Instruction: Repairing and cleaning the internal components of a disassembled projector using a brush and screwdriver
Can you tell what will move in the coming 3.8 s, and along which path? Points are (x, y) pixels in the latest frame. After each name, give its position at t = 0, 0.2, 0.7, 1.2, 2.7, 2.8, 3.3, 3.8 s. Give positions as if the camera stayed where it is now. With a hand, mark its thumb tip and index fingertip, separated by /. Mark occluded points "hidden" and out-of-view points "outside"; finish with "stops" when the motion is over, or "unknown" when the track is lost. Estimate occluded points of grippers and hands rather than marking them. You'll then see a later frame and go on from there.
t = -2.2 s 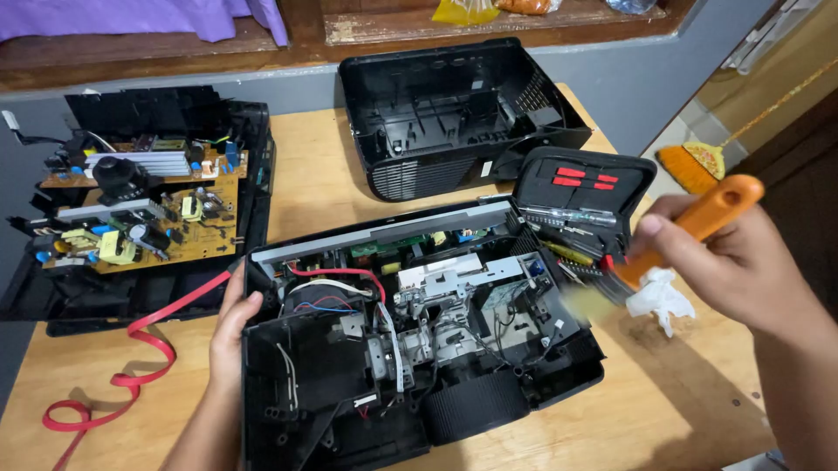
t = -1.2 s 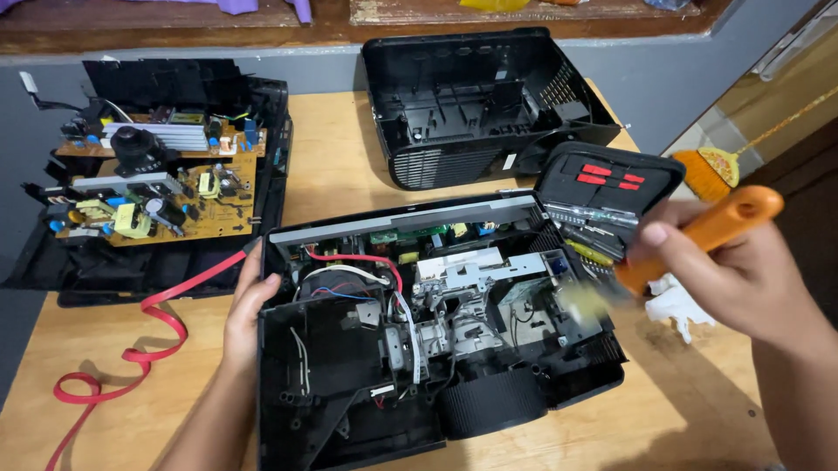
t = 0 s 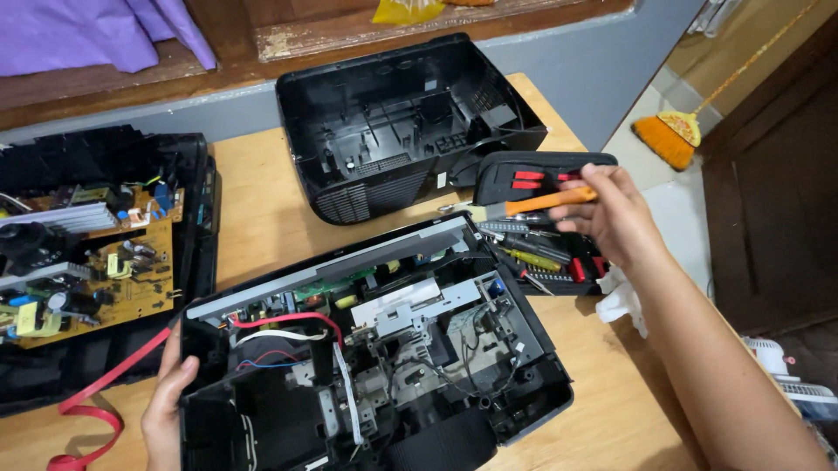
orange-handled paintbrush: (530, 204) (535, 209) (537, 232) stops
black and red screwdriver: hidden hidden hidden (553, 229) (439, 299) (437, 301) (426, 277) (464, 291)
left hand: (188, 360)/(187, 314) (185, 359)/(186, 312) (194, 355)/(191, 309) (203, 349)/(201, 302) (206, 353)/(210, 302) (207, 353)/(208, 301) (208, 356)/(208, 304) (202, 354)/(195, 309)
right hand: (586, 169)/(592, 180) (562, 197)/(569, 203) (510, 266)/(500, 247) (560, 231)/(531, 181) (431, 318)/(417, 259) (430, 319)/(410, 255) (412, 291)/(408, 227) (456, 312)/(454, 250)

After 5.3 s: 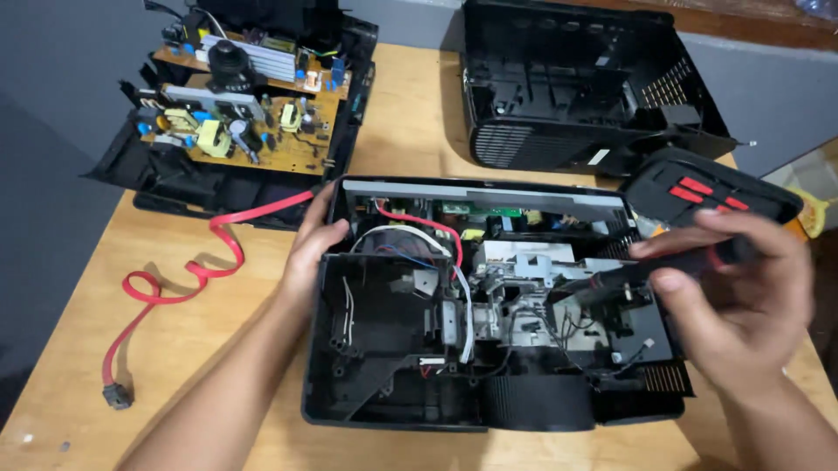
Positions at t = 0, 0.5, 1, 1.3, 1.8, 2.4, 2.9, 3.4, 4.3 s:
black and red screwdriver: (648, 271) (541, 335) (522, 344) (523, 346) (520, 367) (526, 359) (525, 359) (526, 391) hidden
right hand: (659, 270)/(709, 224) (542, 358)/(551, 322) (522, 368)/(524, 329) (520, 372)/(523, 332) (514, 394)/(518, 362) (530, 384)/(520, 350) (526, 385)/(525, 354) (542, 410)/(493, 369) (503, 359)/(462, 335)

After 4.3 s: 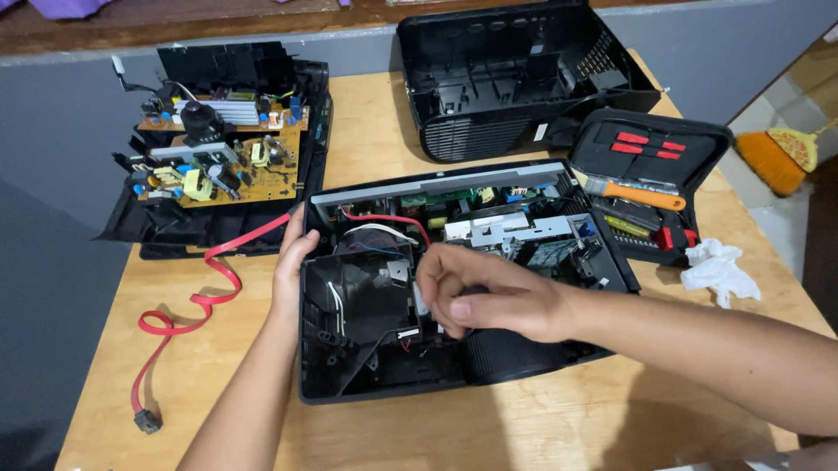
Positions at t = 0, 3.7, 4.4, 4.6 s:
black and red screwdriver: hidden (650, 209) (633, 261) (632, 263)
left hand: (313, 234)/(309, 199) (204, 199)/(204, 162) (324, 264)/(325, 207) (322, 271)/(325, 211)
right hand: (453, 315)/(424, 307) (648, 219)/(647, 196) (634, 265)/(637, 255) (635, 265)/(632, 254)

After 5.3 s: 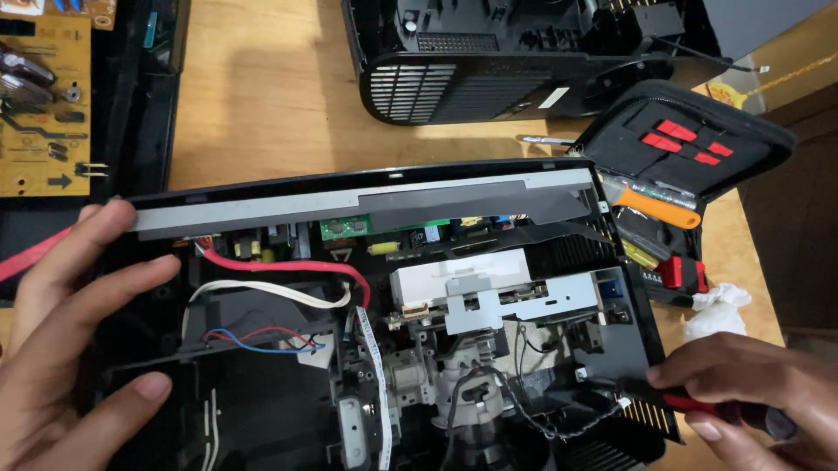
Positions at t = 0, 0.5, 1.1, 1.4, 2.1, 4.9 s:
black and red screwdriver: (687, 402) (688, 405) (690, 408) (682, 425) (714, 416) outside
left hand: (165, 377)/(164, 266) (162, 385)/(167, 267) (168, 385)/(168, 266) (165, 382)/(169, 271) (179, 391)/(105, 232) (174, 357)/(92, 228)
right hand: (699, 416)/(684, 386) (696, 422)/(688, 389) (700, 421)/(689, 390) (693, 452)/(681, 421) (728, 439)/(707, 376) outside

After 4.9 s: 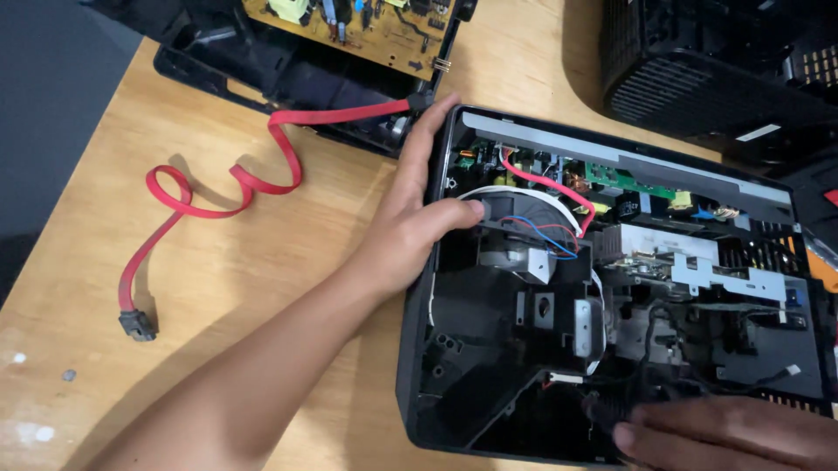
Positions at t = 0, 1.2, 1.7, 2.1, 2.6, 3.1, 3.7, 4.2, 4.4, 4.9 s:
black and red screwdriver: (615, 416) (618, 422) (587, 415) (591, 421) (598, 430) (555, 413) (556, 416) (572, 420) (579, 422) (591, 426)
left hand: (475, 210)/(455, 99) (469, 209)/(454, 101) (471, 212)/(455, 101) (469, 212)/(455, 101) (468, 214)/(454, 102) (467, 215)/(453, 102) (469, 217)/(454, 106) (474, 214)/(452, 105) (480, 204)/(447, 112) (584, 418)/(608, 354)
right hand: outside/(612, 423) (751, 424)/(651, 421) outside/(600, 434) unknown

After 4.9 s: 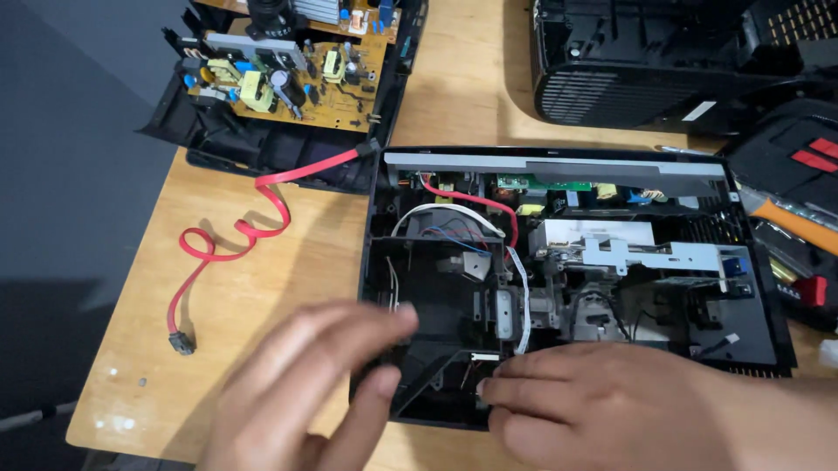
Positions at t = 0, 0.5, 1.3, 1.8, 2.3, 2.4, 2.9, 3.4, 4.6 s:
black and red screwdriver: (482, 390) (534, 402) (728, 428) (751, 352) (770, 338) (781, 338) (794, 312) (782, 313) (776, 315)
left hand: (388, 359)/(408, 313) (432, 432)/(448, 409) outside/(586, 403) (602, 406)/(492, 427) (568, 429)/(563, 376) (558, 464)/(571, 395) (566, 442)/(558, 396) (588, 420)/(482, 460) (572, 422)/outside
right hand: (524, 446)/(498, 423) (616, 461)/(564, 422) outside/(818, 466) outside/(803, 330) outside/(826, 317) outside/(826, 307) outside outside outside/(836, 297)

